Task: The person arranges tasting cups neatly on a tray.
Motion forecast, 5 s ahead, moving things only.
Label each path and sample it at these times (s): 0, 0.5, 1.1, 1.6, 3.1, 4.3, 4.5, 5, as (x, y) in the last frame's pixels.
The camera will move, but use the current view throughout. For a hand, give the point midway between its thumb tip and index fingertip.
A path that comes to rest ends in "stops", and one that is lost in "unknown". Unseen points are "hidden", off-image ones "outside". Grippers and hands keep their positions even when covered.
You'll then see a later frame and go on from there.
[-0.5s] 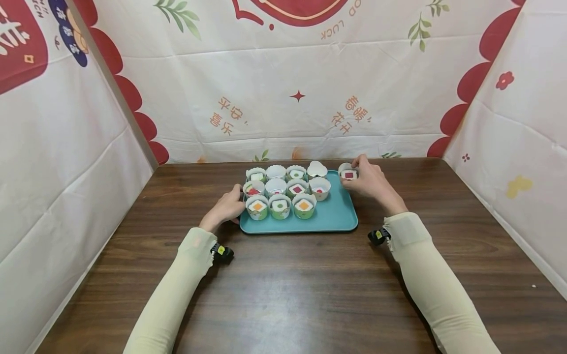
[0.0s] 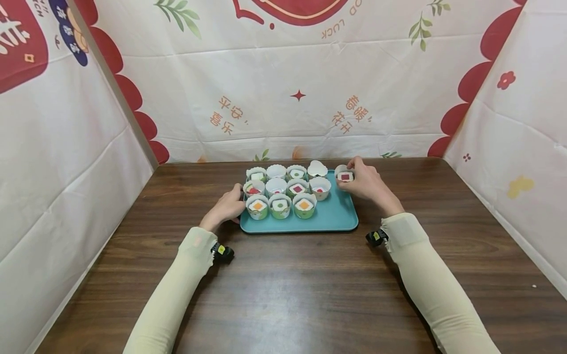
paper tasting cup with dark red square sushi piece: (345, 177) (342, 178) (338, 179) (337, 177) (333, 200) (330, 202) stops
right hand: (353, 175) (350, 177) (347, 178) (346, 174) (338, 196) (333, 193) stops

